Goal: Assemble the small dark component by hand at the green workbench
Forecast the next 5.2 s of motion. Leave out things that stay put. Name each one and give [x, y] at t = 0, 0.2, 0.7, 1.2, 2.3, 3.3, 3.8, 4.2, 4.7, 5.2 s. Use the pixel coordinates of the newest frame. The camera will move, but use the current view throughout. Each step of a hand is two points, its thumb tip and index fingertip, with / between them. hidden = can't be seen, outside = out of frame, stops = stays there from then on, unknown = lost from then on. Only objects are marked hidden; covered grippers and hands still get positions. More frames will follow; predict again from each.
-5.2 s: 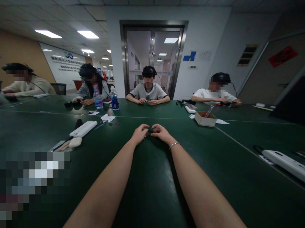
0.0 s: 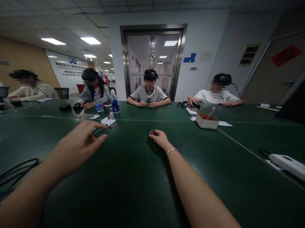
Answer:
left hand: [114, 136]/[114, 129] [143, 131]/[141, 126] [149, 131]/[150, 132] [149, 135]/[150, 133] [148, 132]/[148, 135] [148, 131]/[147, 134] [148, 131]/[148, 131] stops

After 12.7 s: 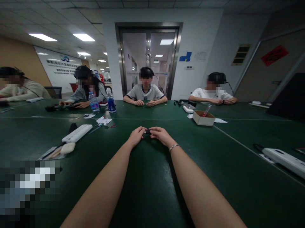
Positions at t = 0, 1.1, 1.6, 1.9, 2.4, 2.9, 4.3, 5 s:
small black component with silver metal end: [147, 131] [147, 131] [148, 131] [147, 132] [146, 134] [146, 133] [113, 158] [145, 132]
left hand: [144, 130]/[147, 130] [144, 131]/[147, 129] [145, 132]/[147, 130] [144, 130]/[147, 130] [145, 128]/[144, 131] [150, 132]/[146, 135] [113, 162]/[116, 160] [149, 134]/[149, 133]
right hand: [150, 132]/[149, 130] [150, 132]/[150, 129] [150, 132]/[149, 129] [150, 132]/[150, 129] [147, 139]/[149, 134] [145, 136]/[146, 133] unknown

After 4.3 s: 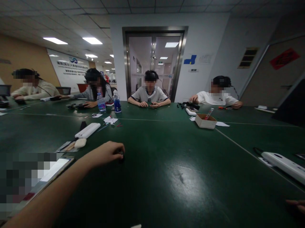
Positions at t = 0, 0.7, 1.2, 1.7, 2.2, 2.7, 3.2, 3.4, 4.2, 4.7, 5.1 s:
small black component with silver metal end: [121, 153] [149, 132] [150, 132] [150, 130] stops
left hand: [121, 156]/[124, 155] [152, 134]/[152, 133] [153, 133]/[152, 132] [152, 130]/[151, 128] [152, 130]/[150, 130] [150, 129]/[149, 129] [150, 128]/[148, 130] [150, 128]/[148, 131] [149, 126]/[148, 132] [149, 126]/[148, 134] [148, 127]/[147, 135]

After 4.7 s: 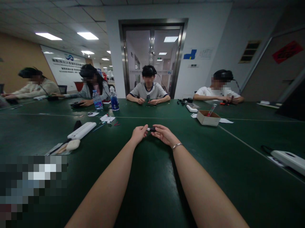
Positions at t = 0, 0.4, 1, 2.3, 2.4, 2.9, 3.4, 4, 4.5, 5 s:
left hand: [148, 125]/[147, 132] [148, 125]/[147, 134] [147, 125]/[145, 133] [149, 126]/[148, 126] [149, 127]/[148, 127] [148, 128]/[147, 125] [149, 128]/[148, 126] stops

